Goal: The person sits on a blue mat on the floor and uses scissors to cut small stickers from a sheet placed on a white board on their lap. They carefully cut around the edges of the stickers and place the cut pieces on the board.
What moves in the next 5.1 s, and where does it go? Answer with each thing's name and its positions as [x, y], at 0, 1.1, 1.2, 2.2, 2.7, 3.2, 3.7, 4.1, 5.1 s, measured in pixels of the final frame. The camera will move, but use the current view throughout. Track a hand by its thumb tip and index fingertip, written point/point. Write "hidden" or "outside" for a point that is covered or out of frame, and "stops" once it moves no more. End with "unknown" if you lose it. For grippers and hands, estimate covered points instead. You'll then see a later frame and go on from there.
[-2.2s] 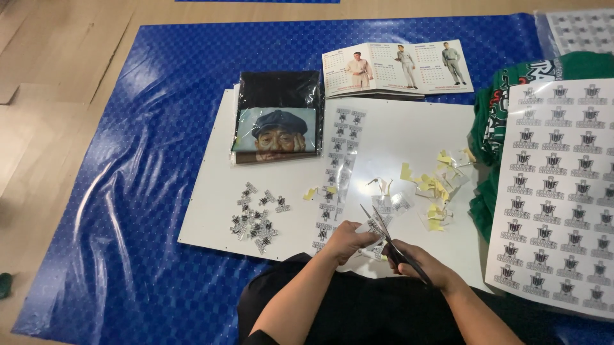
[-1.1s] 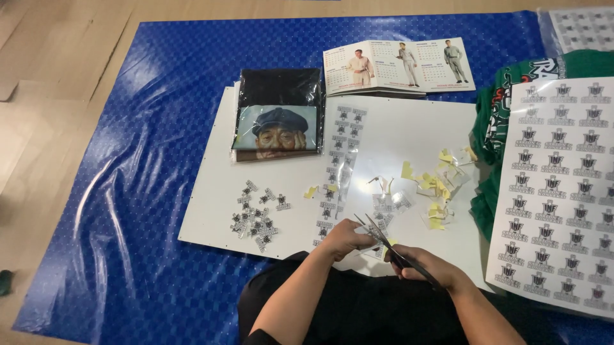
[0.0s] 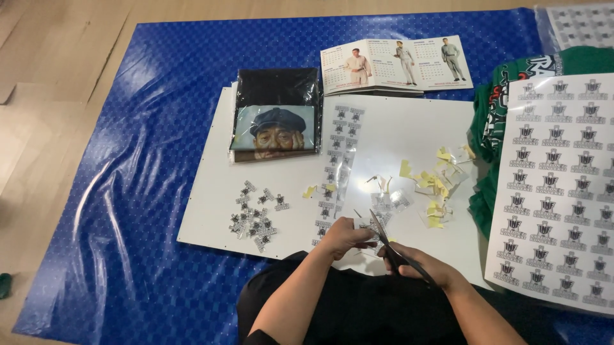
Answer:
left hand: [374, 234]/[374, 235] [376, 235]/[373, 238] [375, 234]/[373, 236] [380, 236]/[374, 243] [379, 237]/[367, 245] [378, 239]/[367, 243] [377, 236]/[355, 239] stops

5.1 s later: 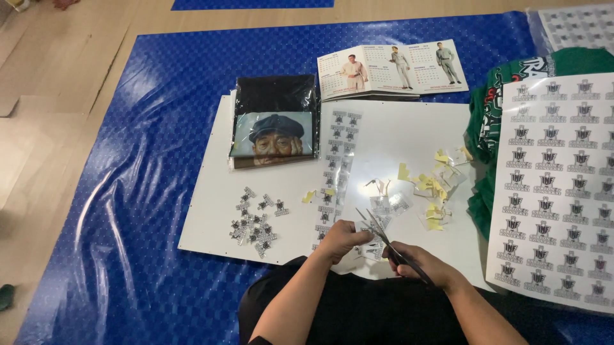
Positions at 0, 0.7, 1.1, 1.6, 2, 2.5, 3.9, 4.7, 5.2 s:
black-handled scissors: [391, 247] [391, 243] [390, 243] [390, 243] [390, 244] [388, 245] [395, 234] [408, 221] [404, 222]
small clear logo sticker: [366, 230] [369, 222] [369, 223] [370, 223] [370, 224] [369, 225] [361, 219] [387, 244] [386, 244]
left hand: [372, 238]/[352, 239] [377, 230]/[378, 236] [377, 232]/[374, 240] [379, 231]/[380, 235] [378, 231]/[378, 238] [375, 232]/[372, 241] [367, 229]/[366, 223] [391, 262]/[386, 224] [391, 258]/[386, 225]
right hand: [393, 268]/[383, 262] [391, 265]/[379, 254] [390, 265]/[381, 257] [390, 265]/[381, 256] [390, 265]/[384, 259] [388, 266]/[383, 260] [400, 254]/[405, 236] [392, 246]/[397, 225] [395, 247]/[395, 229]

